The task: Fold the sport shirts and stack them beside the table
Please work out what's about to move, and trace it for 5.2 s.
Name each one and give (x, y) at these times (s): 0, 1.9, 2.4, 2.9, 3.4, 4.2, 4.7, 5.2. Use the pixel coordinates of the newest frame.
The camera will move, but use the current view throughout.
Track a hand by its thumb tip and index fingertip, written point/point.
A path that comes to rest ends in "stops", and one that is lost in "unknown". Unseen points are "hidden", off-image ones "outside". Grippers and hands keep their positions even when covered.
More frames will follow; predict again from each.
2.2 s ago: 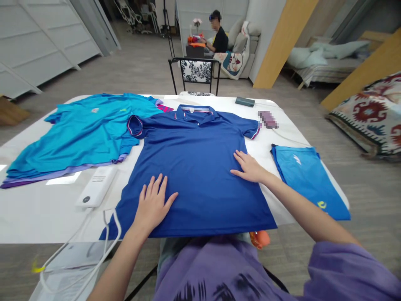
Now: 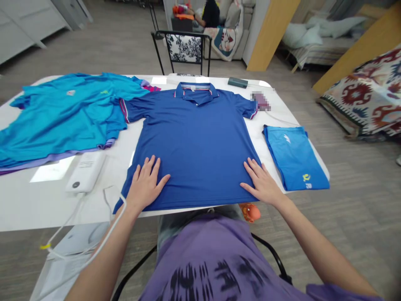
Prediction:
navy blue polo shirt: (194, 144) (189, 146) (208, 148) (198, 140) (202, 140) (209, 153) (211, 150) (211, 149)
left hand: (166, 176)/(158, 158) (156, 217)/(167, 210) (183, 180)/(188, 166) (183, 182)/(182, 162) (188, 185)/(185, 161) (264, 203)/(266, 186) (266, 193)/(271, 186) (265, 183)/(267, 177)
right hand: (241, 184)/(243, 162) (179, 60)/(180, 68) (197, 96)/(197, 94) (173, 87)/(175, 89) (171, 103)/(173, 100) (249, 110)/(257, 108) (250, 104)/(255, 94) unknown

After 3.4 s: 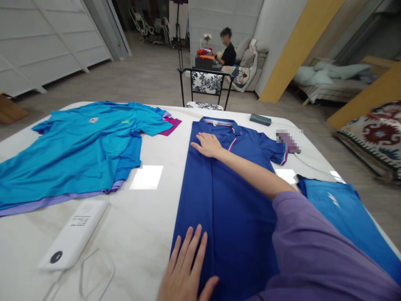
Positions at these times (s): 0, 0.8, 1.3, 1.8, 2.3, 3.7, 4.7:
navy blue polo shirt: (229, 196) (233, 208) (235, 204) (237, 205) (233, 211) (215, 204) (216, 206)
left hand: (207, 267)/(208, 235) outside/(328, 293) outside/(335, 293) (326, 286)/(325, 272) outside (212, 281)/(212, 273) outside/(194, 284)
right hand: (192, 141)/(194, 136) (278, 153)/(286, 152) (279, 148)/(284, 137) unknown

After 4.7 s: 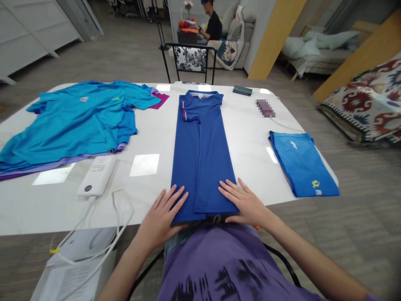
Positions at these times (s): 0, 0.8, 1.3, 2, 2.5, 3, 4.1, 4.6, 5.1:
navy blue polo shirt: (202, 150) (212, 194) (208, 153) (205, 158) (243, 109) outside (303, 155) stops
left hand: (183, 219)/(189, 194) (186, 285)/(205, 283) (180, 113)/(179, 116) (186, 126)/(180, 123) unknown
right hand: (229, 216)/(219, 188) (280, 264)/(266, 273) (230, 115)/(223, 113) (218, 125)/(221, 122) (310, 88)/(306, 88) outside (236, 141)/(234, 137) (154, 133)/(158, 131) (143, 110)/(141, 110)

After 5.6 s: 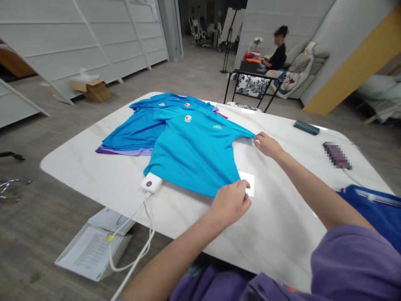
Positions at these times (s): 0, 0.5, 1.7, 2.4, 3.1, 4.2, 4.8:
turquoise T-shirt with white print: (194, 149) (251, 192) (281, 196) (281, 196) (240, 190) (285, 205) (270, 196)
left hand: (246, 196)/(250, 188) (297, 210)/(287, 198) (236, 209)/(233, 187) (223, 226)/(223, 199) (205, 217)/(200, 212) (260, 251)/(264, 243) (252, 245)/(261, 218)
right hand: (255, 142)/(253, 141) (317, 171)/(315, 166) (299, 245)/(307, 218) (308, 158)/(315, 158) (203, 131)/(211, 130) unknown

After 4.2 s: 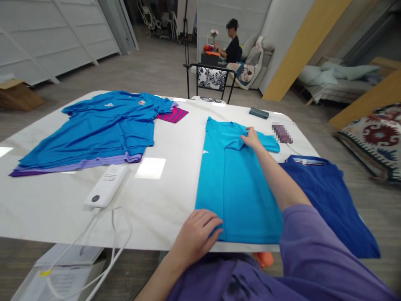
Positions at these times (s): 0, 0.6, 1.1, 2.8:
turquoise T-shirt with white print: (241, 184) (230, 179) stops
left hand: (220, 230)/(223, 222) (215, 227)/(220, 200) (217, 226)/(225, 204) (251, 223)/(252, 221)

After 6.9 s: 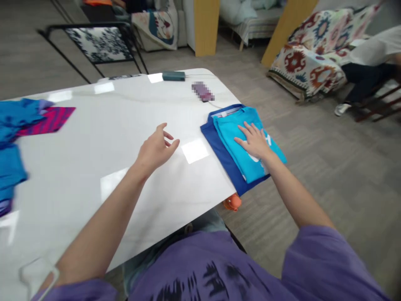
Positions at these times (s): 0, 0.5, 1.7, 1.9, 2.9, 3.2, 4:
turquoise T-shirt with white print: (247, 144) (215, 141) stops
blue T-shirt with white chest logo: (11, 142) (11, 142) (61, 185) (113, 186) (152, 172) (164, 175) (164, 175)
left hand: (179, 143)/(168, 126) (20, 200)/(10, 195) (132, 208)/(140, 199) (177, 212)/(180, 207) (83, 261)/(81, 257) (76, 187)/(89, 179) (82, 119)/(75, 115)
right hand: (238, 139)/(241, 126) (160, 162)/(153, 154) (68, 134)/(71, 129) (82, 139)/(78, 131) (169, 185)/(159, 161) (151, 157)/(149, 140) (168, 96)/(175, 94)

